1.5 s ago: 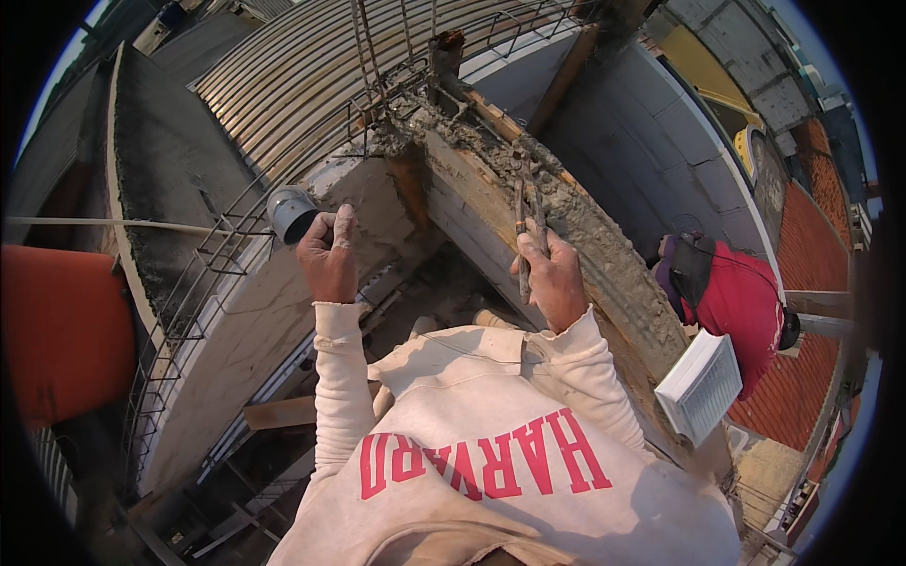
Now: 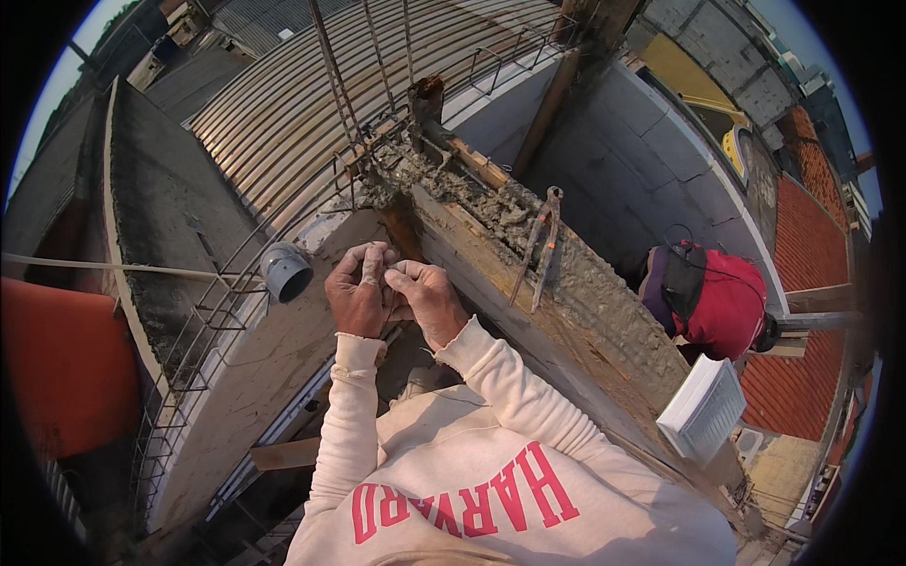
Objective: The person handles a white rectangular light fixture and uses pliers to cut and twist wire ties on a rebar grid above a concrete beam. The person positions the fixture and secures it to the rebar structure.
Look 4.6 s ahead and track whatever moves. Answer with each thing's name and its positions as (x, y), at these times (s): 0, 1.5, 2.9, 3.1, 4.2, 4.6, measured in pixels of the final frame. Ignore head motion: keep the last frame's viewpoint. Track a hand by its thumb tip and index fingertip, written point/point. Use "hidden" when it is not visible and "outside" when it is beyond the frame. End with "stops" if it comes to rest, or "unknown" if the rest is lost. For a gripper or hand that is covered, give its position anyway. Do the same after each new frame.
thin metal tie wire: (388, 269) (379, 246) (388, 220) (398, 217) (392, 222) (387, 221)
left hand: (373, 251)/(381, 248) (370, 242)/(374, 239) (375, 207)/(380, 191) (378, 219)/(394, 199) (367, 225)/(363, 225) (367, 222)/(360, 212)
right hand: (390, 272)/(385, 284) (389, 220)/(385, 230) (397, 230)/(399, 225) (407, 235)/(406, 229) (405, 248)/(407, 237) (400, 252)/(401, 241)

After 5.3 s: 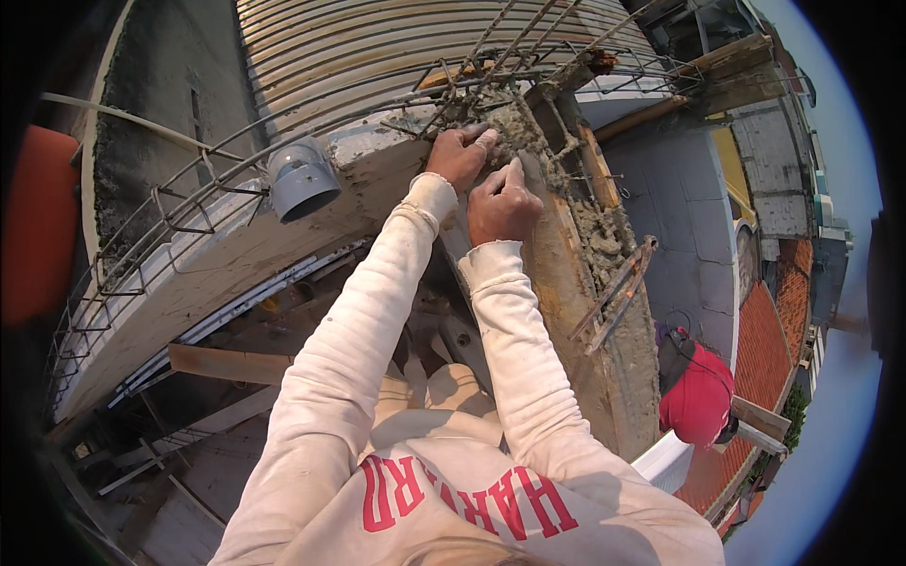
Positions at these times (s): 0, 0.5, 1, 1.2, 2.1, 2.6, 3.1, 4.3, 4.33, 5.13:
thin metal tie wire: (503, 150) (511, 160) (504, 142) (504, 138) hidden hidden hidden (483, 156) (485, 152) (506, 166)
left hand: (491, 136)/(489, 130) (518, 132)/(516, 126) (505, 126)/(508, 113) (505, 121)/(509, 110) (513, 120)/(514, 117) (515, 118)/(519, 102) (527, 108)/(530, 103) (473, 136)/(473, 143) (474, 132)/(475, 140) (472, 126)/(477, 125)
right hand: (502, 172)/(512, 160) (484, 191)/(489, 188) (485, 180)/(501, 148) (488, 171)/(502, 142) (499, 162)/(510, 156) (501, 149)/(504, 145) (521, 137)/(527, 139) (502, 190)/(504, 177) (503, 186)/(505, 172) (501, 117)/(507, 118)

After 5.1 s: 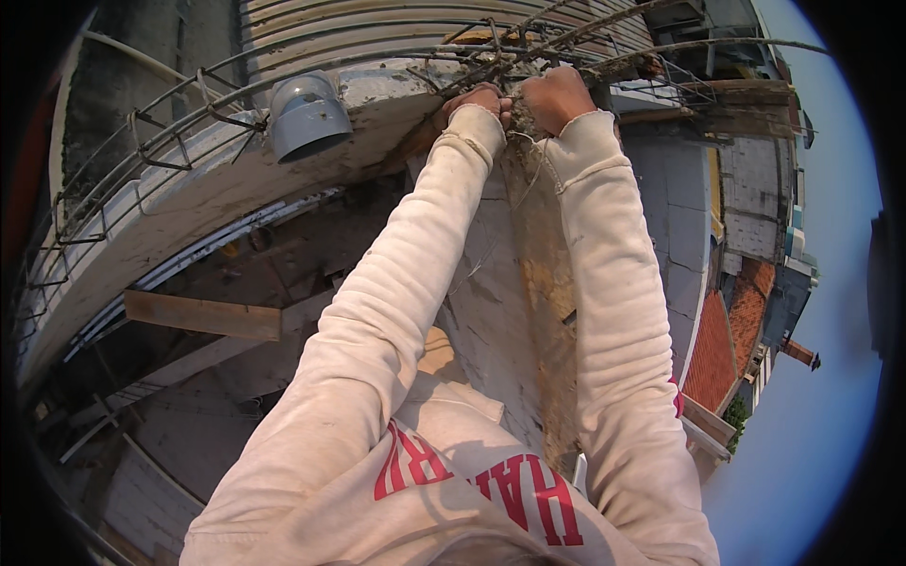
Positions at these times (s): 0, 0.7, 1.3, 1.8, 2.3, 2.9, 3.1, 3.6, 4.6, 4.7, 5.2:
rusty long-handled pliers: (634, 274) (634, 274) (634, 274) (634, 274) (634, 274) (634, 274) (634, 274) (634, 274) (634, 274) (634, 274) (618, 285)
thin metal tie wire: (521, 139) (511, 144) hidden hidden hidden (488, 149) (481, 142) (468, 136) (431, 120) (403, 183) (394, 161)
left hand: (493, 91)/(498, 91) (512, 126)/(503, 117) (481, 103)/(472, 109) (499, 102)/(494, 81) (505, 88)/(495, 85) (501, 80)/(490, 75) (503, 74)/(494, 62) (502, 82)/(497, 75) (468, 74)/(464, 86) (460, 74)/(468, 76) (451, 72)/(452, 78)
right hand: (528, 90)/(532, 91) (527, 85)/(534, 100) (481, 121)/(474, 126) (462, 114)/(465, 116) (446, 116)/(463, 109) (457, 129)/(461, 118) (471, 127)/(461, 110) (496, 117)/(495, 118) (514, 184)/(517, 159) (586, 265)/(593, 255) (606, 282)/(620, 289)

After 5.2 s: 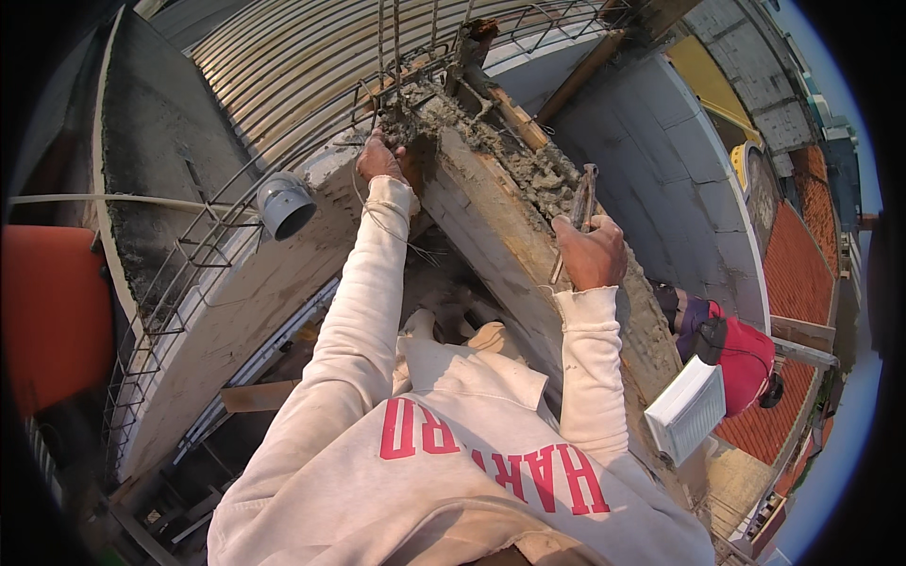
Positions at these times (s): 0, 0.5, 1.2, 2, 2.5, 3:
rusty long-handled pliers: (579, 219) (462, 212) (410, 170) (420, 168) (411, 182) hidden
thin metal tie wire: (371, 209) (392, 206) (390, 194) (380, 183) hidden hidden
left hand: (375, 127)/(381, 129) (362, 135)/(369, 139) (366, 145)/(370, 150) (340, 178)/(348, 171) (407, 226)/(418, 245) (418, 130)/(411, 152)
right hand: (566, 222)/(593, 223) (456, 225)/(456, 227) (408, 146)/(408, 148) (414, 146)/(411, 159) (407, 141)/(401, 162) (393, 174)/(406, 162)

